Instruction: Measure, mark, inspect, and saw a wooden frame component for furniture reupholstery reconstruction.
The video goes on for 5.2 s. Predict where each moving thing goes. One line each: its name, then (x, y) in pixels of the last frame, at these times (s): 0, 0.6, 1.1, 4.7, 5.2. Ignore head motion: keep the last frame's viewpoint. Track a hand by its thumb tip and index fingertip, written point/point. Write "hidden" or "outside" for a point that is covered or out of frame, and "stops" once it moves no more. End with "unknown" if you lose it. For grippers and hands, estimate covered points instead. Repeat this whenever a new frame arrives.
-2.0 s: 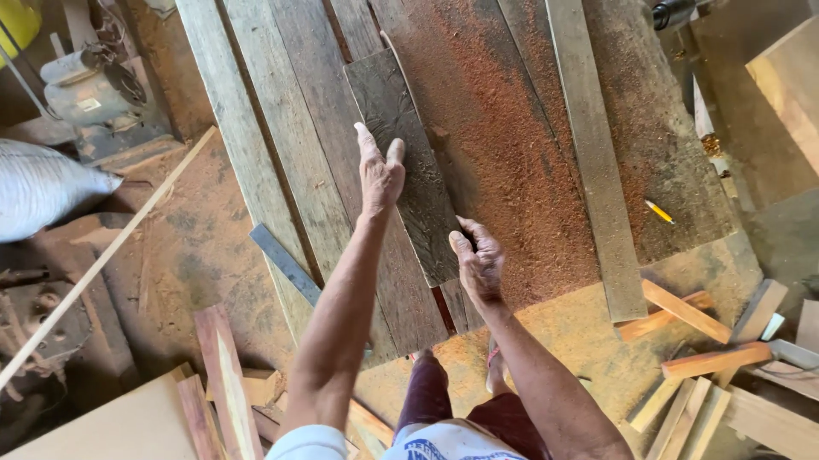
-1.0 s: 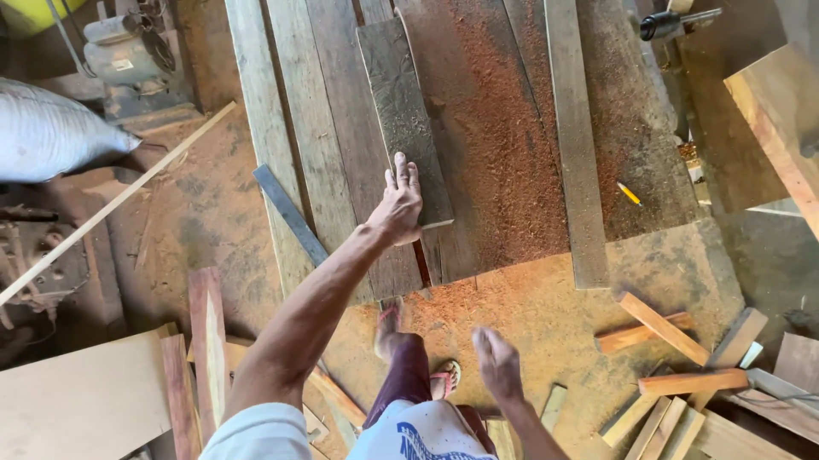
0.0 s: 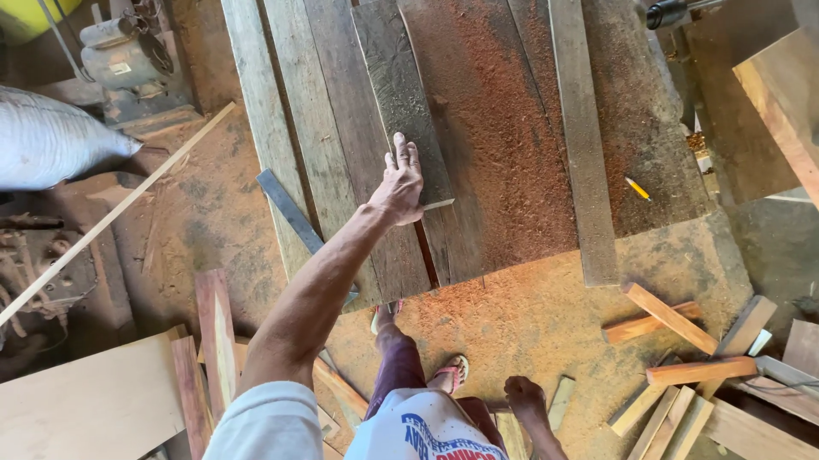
short dark weathered wooden board: (403, 105) (399, 94) (393, 80) (370, 180) (370, 212)
left hand: (409, 203)/(408, 143) (408, 195)/(405, 134) (399, 176)/(396, 115) (396, 271)/(401, 268) (422, 321)/(427, 310)
right hand: (509, 382)/(505, 383) (514, 384)/(510, 386) (520, 385)/(514, 391) (528, 417)/(522, 419) (478, 339)/(476, 330)

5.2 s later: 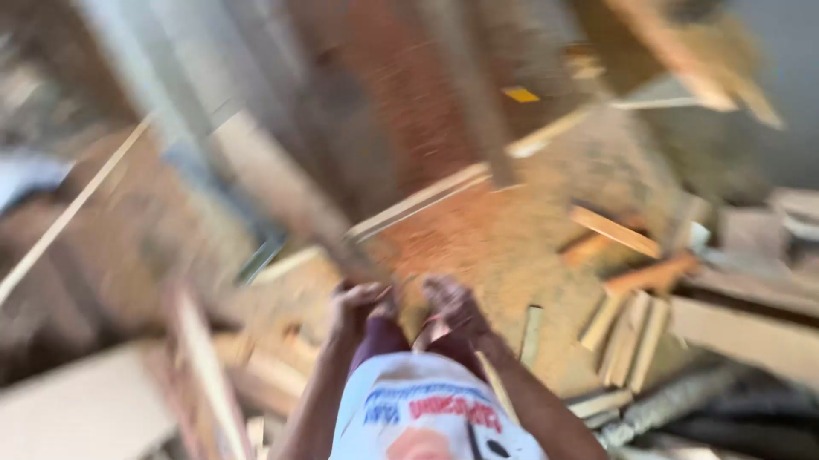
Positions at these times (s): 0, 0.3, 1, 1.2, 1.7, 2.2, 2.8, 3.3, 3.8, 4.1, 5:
short dark weathered wooden board: (294, 194) (293, 212) (291, 215) (291, 214) (295, 210) (297, 200) (250, 164) (290, 188) (316, 177) (318, 178) (335, 202)
left hand: (371, 293)/(375, 281) (360, 296)/(361, 281) (362, 300)/(361, 282) (361, 301)/(360, 282) (376, 297)/(335, 304) (356, 301)/(322, 280) (278, 233)/(237, 191) (303, 231)/(298, 217) (322, 205)/(295, 198) (310, 193)/(285, 180) (318, 240)/(327, 225)
right hand: (431, 299)/(428, 291) (395, 281)/(389, 270) (386, 279)/(378, 268) (386, 279)/(377, 267) (377, 276)/(369, 274) (375, 269)/(359, 263) (323, 210)/(302, 213) (342, 274)/(346, 243) (374, 273)/(382, 228) (389, 274)/(390, 233) (386, 273)/(387, 258)

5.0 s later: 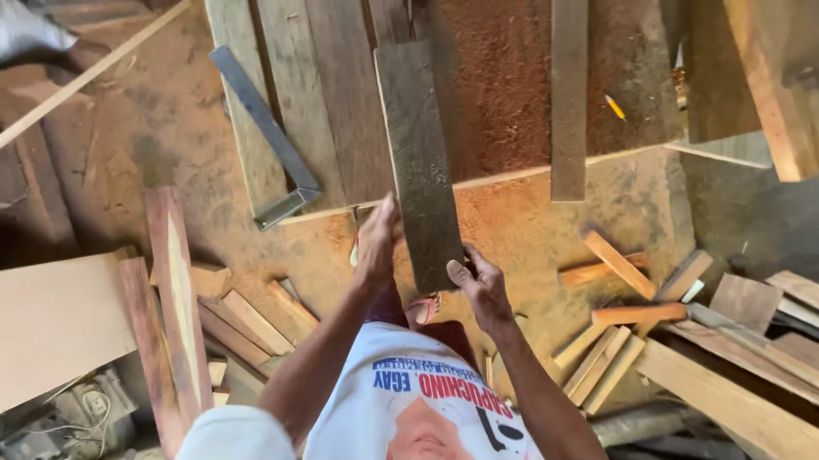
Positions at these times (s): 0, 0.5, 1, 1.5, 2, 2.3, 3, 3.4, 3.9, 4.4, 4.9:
short dark weathered wooden board: (420, 164) (434, 159) (435, 153) (436, 147) (435, 142) (435, 139) stops
left hand: (391, 197)/(399, 183) (432, 225)/(426, 203) (429, 148)/(400, 125) (427, 142)/(397, 119) (426, 137)/(397, 115) (426, 134)/(396, 112) (426, 131)/(396, 109) (425, 133)/(397, 109) (427, 130)/(399, 106) stops
right hand: (451, 252)/(449, 236) (461, 245)/(463, 230) (465, 229)/(475, 210) (467, 226)/(472, 203) (469, 223)/(473, 200) (468, 220)/(470, 198) (468, 216)/(470, 195) (468, 217)/(470, 196) (470, 216)/(472, 196) (473, 212)/(473, 192) (473, 210)/(474, 190)

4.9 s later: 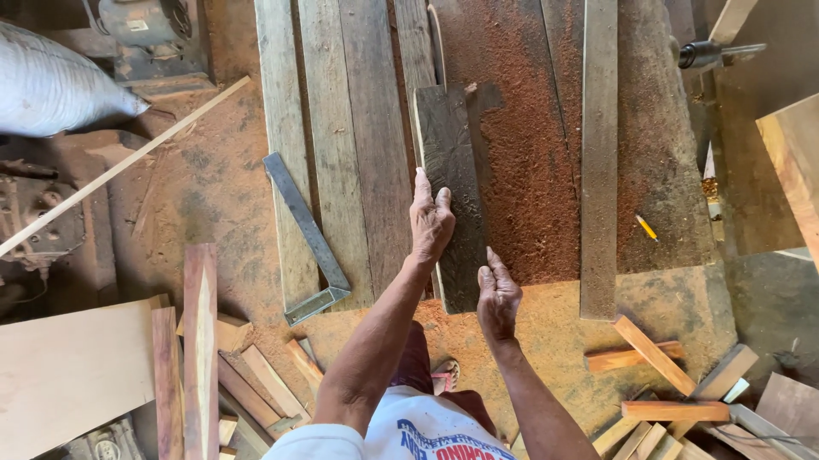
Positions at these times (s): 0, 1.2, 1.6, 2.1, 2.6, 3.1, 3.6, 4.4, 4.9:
short dark weathered wooden board: (453, 198) (450, 186) (448, 183) (448, 175) (447, 176) (451, 183) (448, 168) (448, 160) (444, 158)
left hand: (444, 189)/(419, 166) (441, 177)/(416, 155) (439, 174)/(414, 154) (439, 169)/(414, 150) (441, 194)/(420, 172) (443, 200)/(424, 178) (440, 191)/(421, 169) (438, 183)/(419, 159) (437, 179)/(418, 156)
right hand: (485, 268)/(486, 248) (484, 256)/(484, 238) (483, 252)/(484, 234) (485, 247)/(486, 229) (484, 242)/(486, 224) (485, 248)/(487, 231) (482, 241)/(483, 223) (481, 232)/(482, 216) (481, 230)/(483, 213)

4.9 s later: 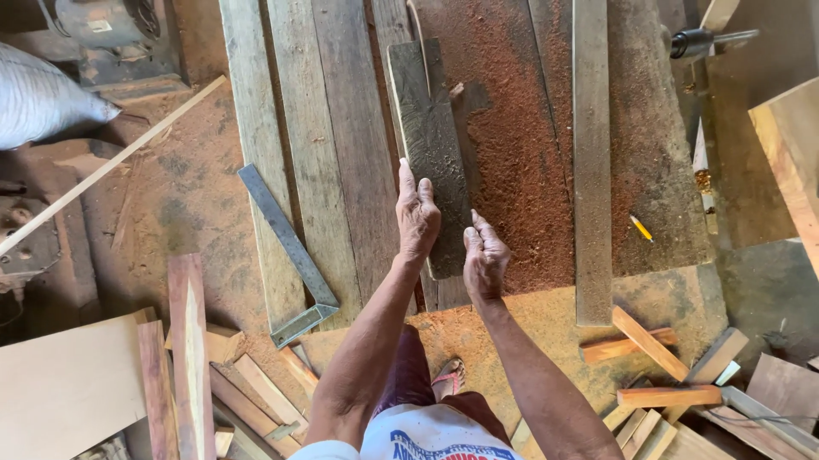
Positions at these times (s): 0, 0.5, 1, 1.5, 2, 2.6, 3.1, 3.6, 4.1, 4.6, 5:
short dark weathered wooden board: (431, 157) (430, 150) (429, 148) (430, 145) (434, 141) (432, 127) (431, 132) (430, 145) (424, 136) (432, 182) (430, 201)
left hand: (424, 180)/(404, 156) (422, 173)/(401, 150) (421, 170)/(400, 147) (422, 166)/(401, 146) (450, 238)/(417, 182) (428, 242)/(418, 187) (429, 241)/(420, 187) (442, 244)/(427, 192) (426, 205)/(408, 189) (433, 256)/(413, 237) (431, 272)/(412, 253)
right hand: (471, 230)/(472, 212) (471, 223)/(470, 206) (470, 219)/(470, 201) (472, 215)/(471, 198) (473, 211)/(472, 195) (474, 234)/(477, 199) (480, 234)/(475, 201) (458, 198)/(475, 171) (454, 202)/(465, 180) (461, 253)/(469, 230) (460, 268)/(469, 245)

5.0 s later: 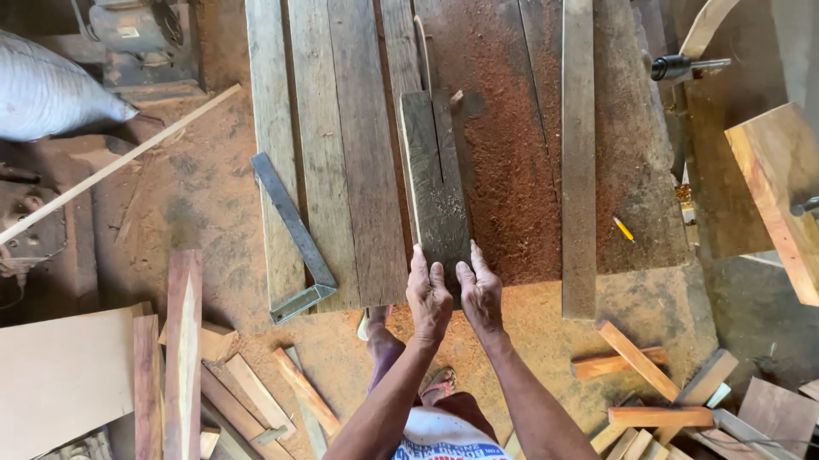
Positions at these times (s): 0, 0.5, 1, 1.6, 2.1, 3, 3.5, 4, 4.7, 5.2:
short dark weathered wooden board: (436, 194) (430, 158) (429, 133) (426, 123) (427, 118) (427, 119) (427, 118) (428, 115) (429, 106) (429, 105)
left hand: (435, 262)/(417, 243) (430, 227)/(411, 210) (430, 203)/(411, 186) (425, 190)/(410, 172) (422, 189)/(411, 170) (423, 184)/(411, 166) (423, 183)/(412, 165) (423, 171)/(408, 153) (431, 216)/(423, 167) (427, 212)/(423, 167)
right hand: (463, 260)/(471, 239) (458, 227)/(467, 206) (457, 203)/(468, 183) (456, 190)/(466, 170) (459, 186)/(466, 170) (459, 181)/(466, 166) (459, 179)/(465, 163) (462, 215)/(466, 175) (480, 207)/(475, 178) (476, 206)/(473, 172)

